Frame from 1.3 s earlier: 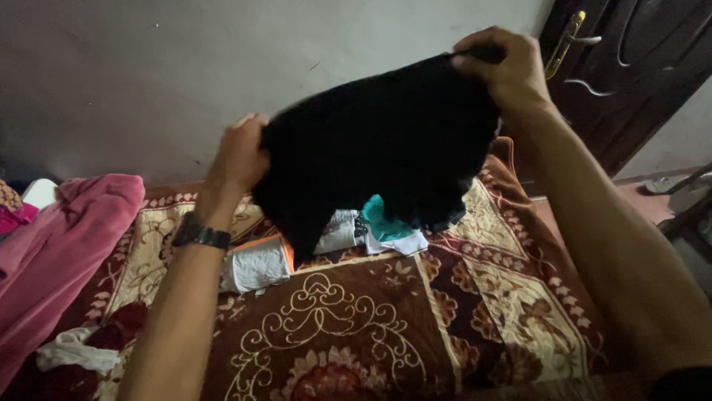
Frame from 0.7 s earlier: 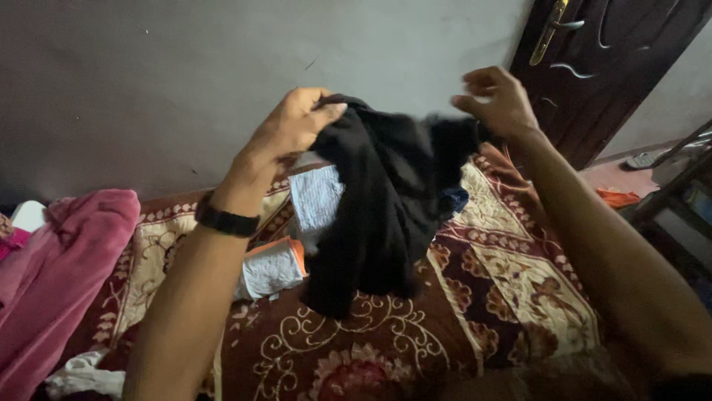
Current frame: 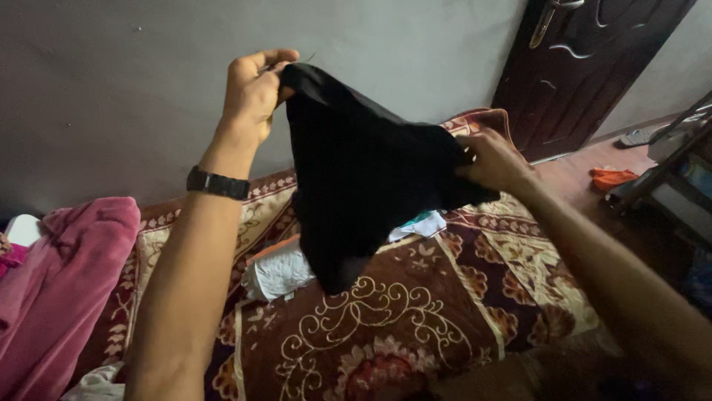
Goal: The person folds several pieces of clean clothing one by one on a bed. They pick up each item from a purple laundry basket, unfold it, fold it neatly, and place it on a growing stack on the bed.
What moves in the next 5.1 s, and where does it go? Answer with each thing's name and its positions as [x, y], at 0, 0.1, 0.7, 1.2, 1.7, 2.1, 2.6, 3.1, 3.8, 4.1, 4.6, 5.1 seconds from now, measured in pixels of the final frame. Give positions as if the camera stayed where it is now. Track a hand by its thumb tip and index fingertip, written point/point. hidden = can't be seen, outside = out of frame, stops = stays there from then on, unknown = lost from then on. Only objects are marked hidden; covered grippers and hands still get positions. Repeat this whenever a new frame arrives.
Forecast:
black t-shirt: [367, 178] [372, 168] [381, 161] [382, 186] [402, 278] [385, 292] [381, 293] [382, 293] [393, 271] [383, 257] [377, 281] [373, 286]
left hand: [288, 66]/[300, 59] [283, 72]/[293, 67] [282, 126]/[280, 116] [255, 142]/[263, 127] [296, 339]/[302, 328] [316, 352]/[319, 346] [312, 300]/[306, 305] [339, 331]/[336, 342] [396, 290]/[383, 259] [357, 265]/[350, 246] [355, 309]/[363, 294] [347, 282]/[341, 273]
right hand: [455, 169]/[448, 148] [464, 149]/[452, 129] [491, 110]/[501, 95] [515, 100]/[514, 97] [540, 281]/[535, 272] [492, 307]/[488, 304] [447, 262]/[453, 255] [440, 300]/[449, 293] [413, 273]/[406, 272] [409, 239]/[401, 242] [422, 300]/[419, 301] [412, 270]/[411, 272]

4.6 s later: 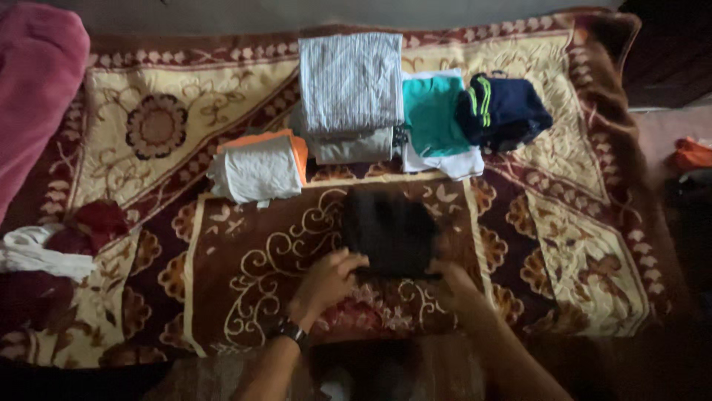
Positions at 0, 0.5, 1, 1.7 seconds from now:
black t-shirt: [389, 234] [383, 236] [385, 236] [266, 132]
left hand: [353, 270]/[368, 256] [354, 223]/[350, 209] [360, 242]/[344, 235] [225, 146]/[210, 139]
right hand: [432, 265]/[428, 264] [436, 232]/[433, 231] [407, 240]/[414, 234] [296, 132]/[300, 118]

